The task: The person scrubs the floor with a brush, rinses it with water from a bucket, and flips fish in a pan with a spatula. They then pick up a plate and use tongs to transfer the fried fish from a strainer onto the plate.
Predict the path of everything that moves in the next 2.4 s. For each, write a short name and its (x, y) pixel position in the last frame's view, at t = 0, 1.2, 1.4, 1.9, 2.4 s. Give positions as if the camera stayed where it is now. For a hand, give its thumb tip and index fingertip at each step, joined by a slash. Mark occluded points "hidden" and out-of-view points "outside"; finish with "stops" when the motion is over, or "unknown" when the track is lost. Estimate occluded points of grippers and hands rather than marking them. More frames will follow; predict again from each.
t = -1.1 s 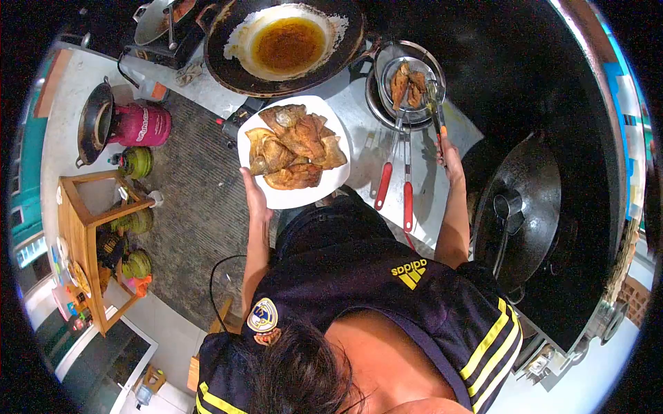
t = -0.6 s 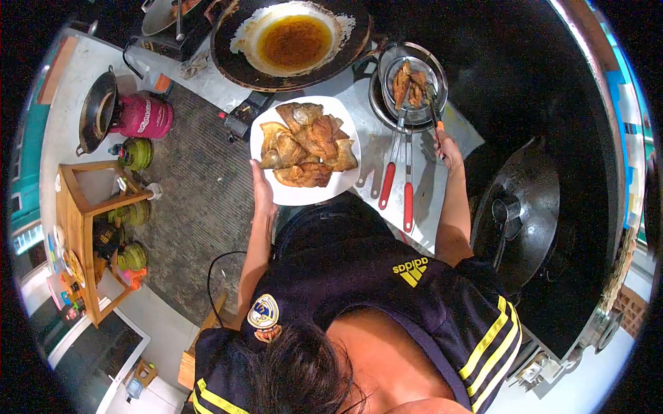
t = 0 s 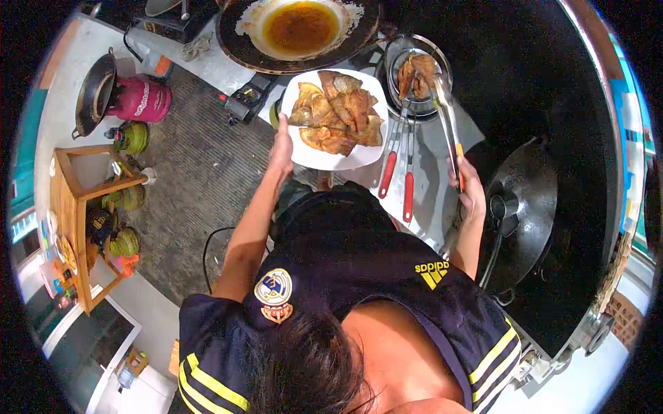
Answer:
metal tongs with orange grips: (450, 132) (450, 108) (443, 106) (429, 111) (435, 110)
piece of fried fish: (425, 70) (356, 118) (350, 118) stops
right hand: (459, 158)/(449, 155) (449, 128)/(458, 128) (437, 123)/(451, 121) (426, 130)/(444, 122) (432, 126)/(439, 124)

